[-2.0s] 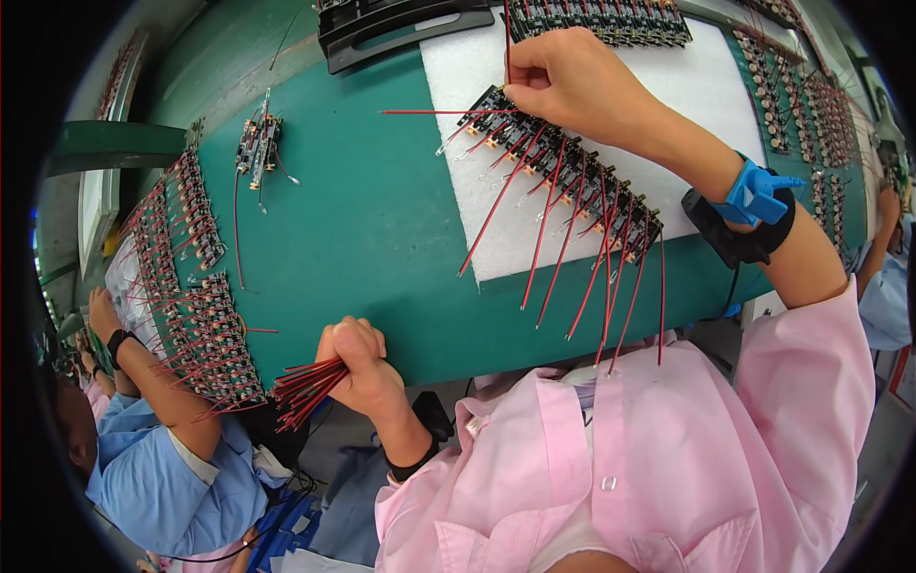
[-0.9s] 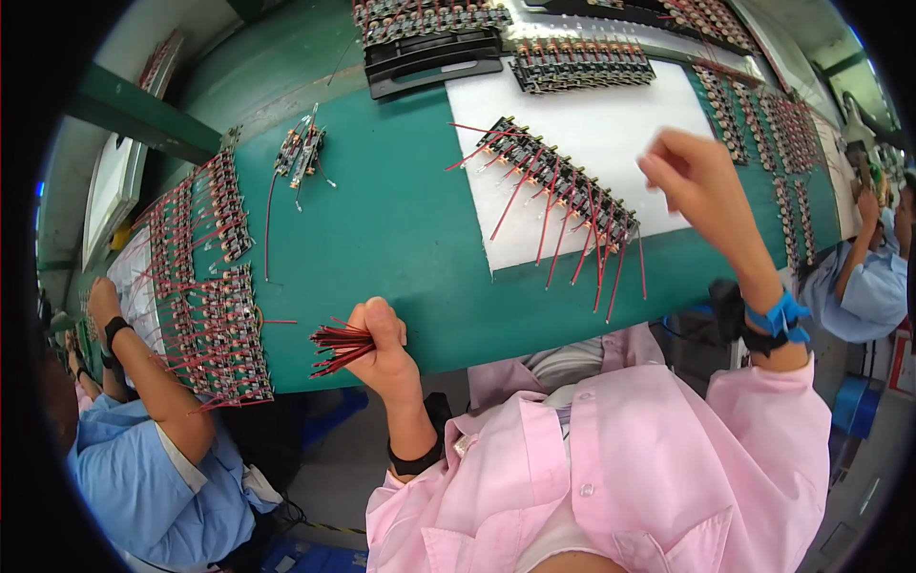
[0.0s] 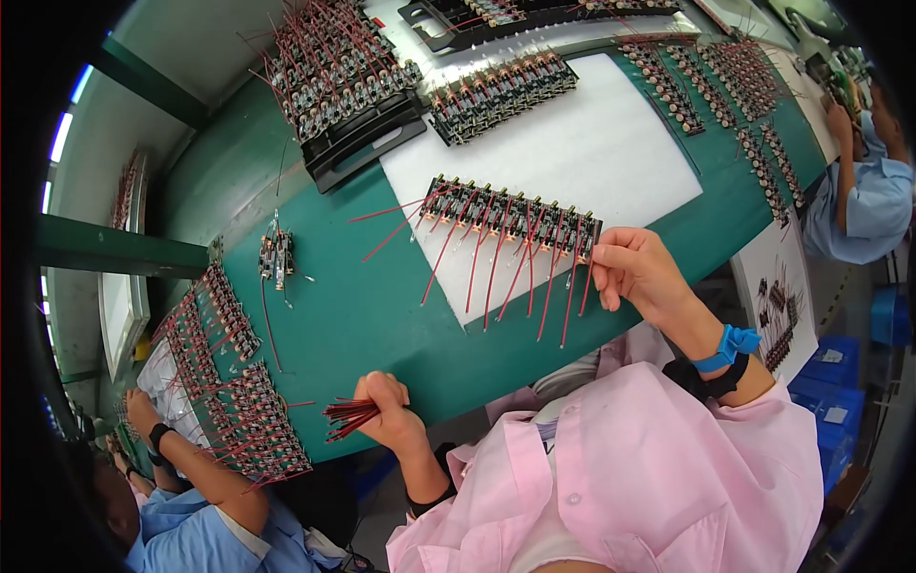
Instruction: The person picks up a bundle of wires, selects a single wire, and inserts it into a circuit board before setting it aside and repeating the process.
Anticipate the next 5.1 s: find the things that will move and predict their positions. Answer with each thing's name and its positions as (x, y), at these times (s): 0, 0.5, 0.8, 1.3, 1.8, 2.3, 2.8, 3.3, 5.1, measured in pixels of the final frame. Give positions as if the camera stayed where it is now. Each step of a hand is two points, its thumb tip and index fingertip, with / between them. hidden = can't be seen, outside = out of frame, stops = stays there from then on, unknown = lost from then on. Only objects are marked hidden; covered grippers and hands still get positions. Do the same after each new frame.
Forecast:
bundle of red and black wires: (355, 414) (404, 484) hidden hidden hidden hidden (428, 432) (490, 415) (301, 316)
long circuit board strip with wires: (511, 218) (753, 150) (851, 176) (817, 156) (807, 170) stops
single red and black wire: hidden hidden (676, 129) (676, 129) (676, 129) (676, 129) (682, 130) (551, 324) hidden
left hand: (370, 371)/(389, 405) (425, 418)/(443, 439) unknown
right hand: (599, 248)/(600, 262) (823, 222)/(820, 234) (873, 230)/(868, 231) (834, 189)/(831, 190) (831, 199)/(826, 199) (721, 152)/(723, 152) (706, 144)/(709, 141) (621, 341)/(622, 335) unknown

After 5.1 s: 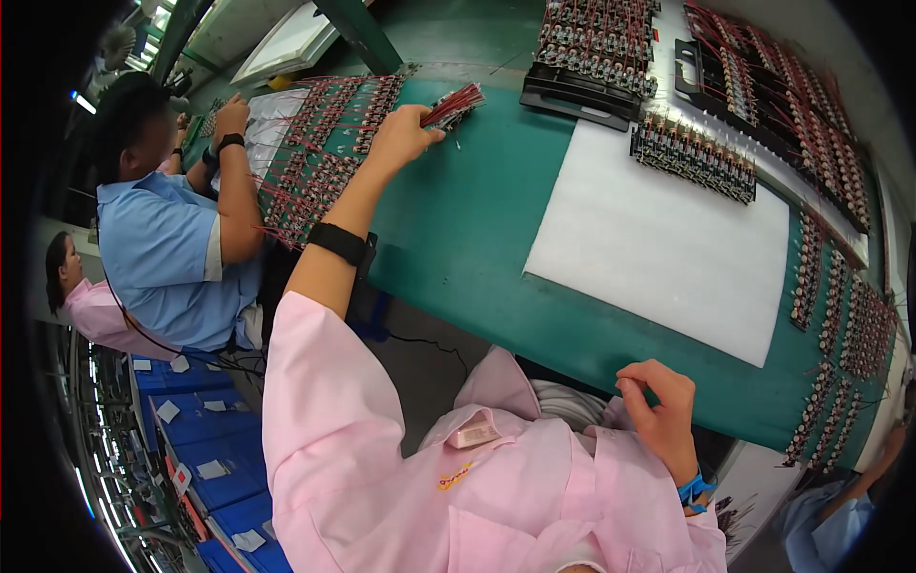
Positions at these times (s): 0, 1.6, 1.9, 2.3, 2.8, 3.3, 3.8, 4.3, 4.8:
bundle of red and black wires: (448, 109) (624, 215) (605, 199) (543, 227) (531, 228) (529, 226) (578, 254) (572, 252) (592, 277)
small circuit board: (452, 126) (604, 244) (598, 231) stops
single red and black wire: hidden hidden hidden hidden (560, 283) (660, 248) (655, 248) (664, 248) (675, 252)
left hand: (440, 130)/(431, 119) (607, 238)/(583, 221) (600, 209)/(574, 196) (558, 231)/(580, 254) (555, 246)/(573, 263) (562, 238)/(567, 250) (590, 274)/(592, 272) (589, 273)/(590, 270) (589, 276)/(598, 272)

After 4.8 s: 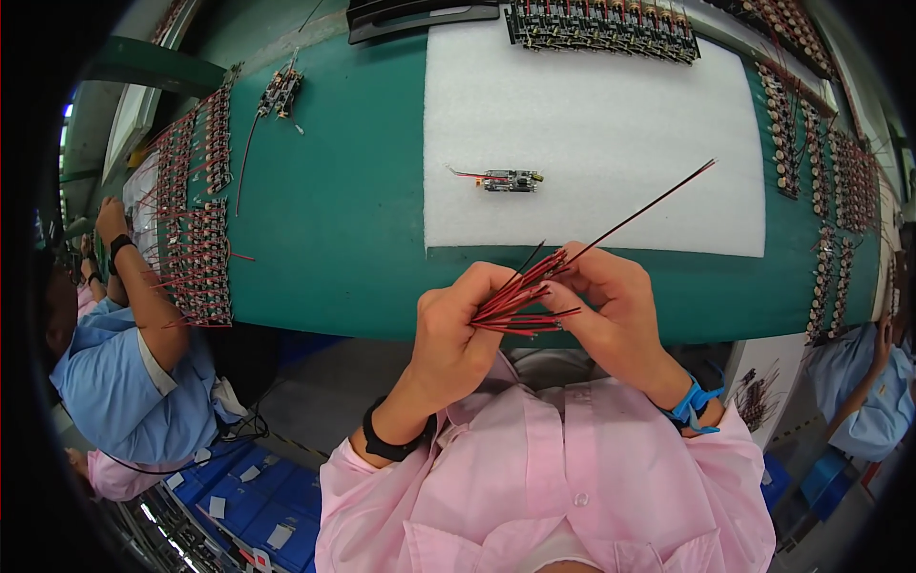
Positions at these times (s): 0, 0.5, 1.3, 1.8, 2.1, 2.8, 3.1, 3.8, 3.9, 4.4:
bundle of red and black wires: (515, 298) (517, 300) (531, 203) (486, 211) (492, 222) (478, 197) (481, 197) (544, 291) (538, 293) (502, 302)
small circuit board: (511, 180) (511, 180) (503, 179) (506, 236) (505, 242) (502, 241) (504, 240) (512, 218) stops
single red and black wire: (633, 216) (626, 227) (690, 268) (683, 271) (667, 262) (671, 259) (672, 263) (672, 274) (672, 278) (618, 195)
left hand: (510, 298)/(522, 287) (499, 311)/(514, 297) (488, 215)/(509, 179) (519, 254)/(508, 266) (497, 261)/(485, 264) (508, 247)/(494, 256) (511, 244)/(497, 260) (492, 248)/(492, 240) (494, 252)/(495, 241) (466, 262)/(459, 237)
right hand: (544, 288)/(541, 279) (536, 306)/(539, 300) (607, 325)/(609, 323) (607, 326)/(611, 325) (589, 316)/(593, 313) (598, 306)/(599, 307) (597, 309)/(599, 307) (588, 320)/(590, 315) (587, 322)/(589, 318) (549, 226)/(550, 220)

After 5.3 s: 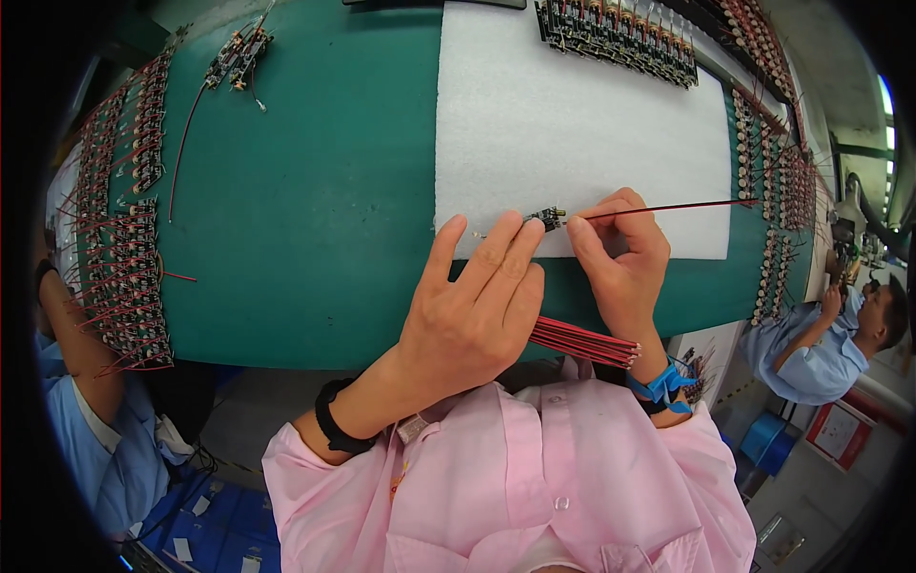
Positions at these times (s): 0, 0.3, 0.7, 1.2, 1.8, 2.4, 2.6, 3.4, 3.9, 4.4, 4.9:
bundle of red and black wires: (572, 340) (587, 334) (600, 334) (607, 335) (591, 335) (595, 345) (598, 348) (562, 399) (385, 491) (323, 482) (264, 446)
small circuit board: (538, 222) (560, 214) (607, 221) (611, 217) (580, 214) (587, 235) (589, 240) (571, 273) (600, 285) (604, 265) (618, 235)
single red and black wire: (658, 208) (677, 199) (702, 186) (684, 171) (688, 170) (630, 238) (586, 307) (556, 339) (536, 359) (521, 333) (511, 291)
left hand: (528, 285)/(518, 276) (538, 280)/(538, 268) (559, 285)/(568, 272) (576, 282)/(569, 274) (551, 281)/(540, 275) (556, 297)/(546, 295) (554, 303)/(543, 301) (500, 354)/(517, 343) (353, 455)/(355, 445) (343, 464)/(348, 420) (308, 413)/(309, 377)
right hand: (578, 221)/(584, 228) (592, 210)/(600, 218) (621, 215)/(630, 218) (623, 214)/(633, 219) (604, 212)/(615, 211) (600, 233)/(612, 232) (601, 241)/(612, 236) (602, 274)/(605, 258) (650, 301)/(659, 288) (622, 269)/(628, 248) (638, 242)/(646, 224)

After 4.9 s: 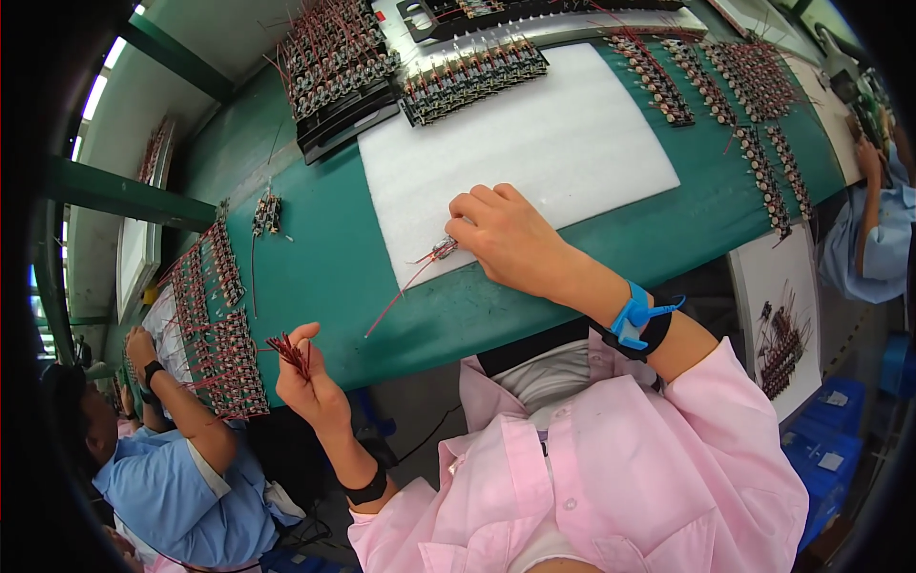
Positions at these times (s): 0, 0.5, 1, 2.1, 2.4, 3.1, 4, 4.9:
bundle of red and black wires: (293, 355) (279, 326) (302, 256) (291, 273) (277, 294) (299, 300) (228, 295) (248, 227)
small circuit board: (447, 246) (559, 201) (652, 133) (620, 111) (652, 143) (707, 158) (720, 175) (720, 175)
single red and black wire: (399, 294) (504, 197) (618, 87) (581, 60) (602, 89) (702, 116) (705, 124) hidden
left hand: (310, 343)/(313, 332) (293, 324)/(294, 303) (309, 267)/(310, 254) (290, 286)/(295, 273) (281, 310)/(281, 301) (303, 313)/(304, 307) (236, 311)/(238, 311) (274, 246)/(267, 253)
right hand: (475, 244)/(464, 232) (585, 211)/(577, 190) (670, 141)/(673, 129) (626, 115)/(637, 113) (650, 147)/(658, 139) (716, 165)/(721, 161) (694, 242)/(692, 237) (554, 368)/(567, 364)

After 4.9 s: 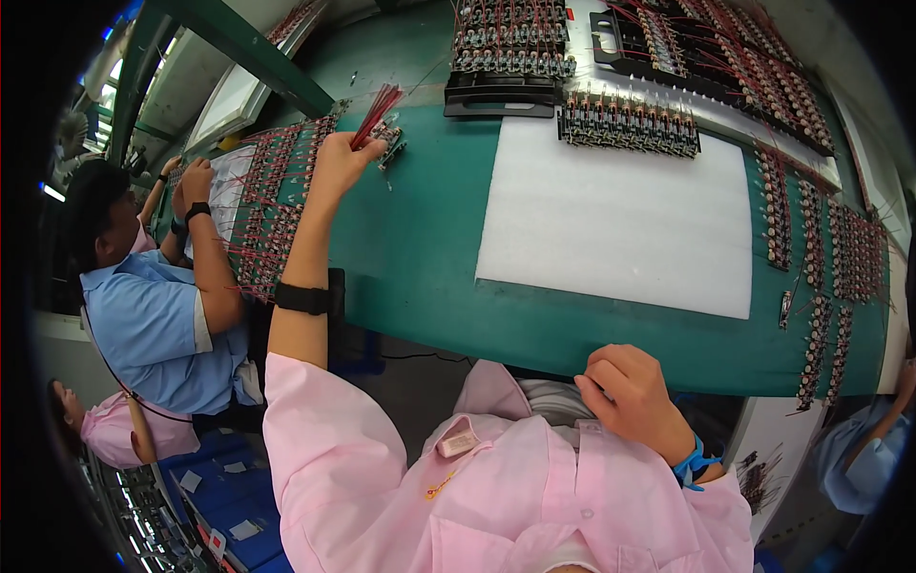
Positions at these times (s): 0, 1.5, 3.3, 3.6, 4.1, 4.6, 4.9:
bundle of red and black wires: (372, 119) (429, 213) (543, 257) (544, 258) (532, 306) (553, 307) (559, 301)
small circuit board: (384, 136) (545, 221) (556, 219) (556, 219) (542, 227) (538, 248) (545, 241)
single red and black wire: hidden hidden (617, 234) (629, 226) (619, 200) (610, 214) (627, 219)
left hand: (388, 148)/(377, 151) (445, 221)/(465, 243) (552, 278)/(552, 283) (546, 270)/(547, 268) (504, 267)/(505, 263) (523, 284)/(525, 274) (531, 280)/(535, 267)
right hand: (586, 378)/(600, 380) (566, 226)/(567, 215) (565, 277)/(566, 278) (573, 266)/(574, 266) (573, 237)/(580, 243) (569, 248)/(577, 254) (581, 244)/(586, 249)

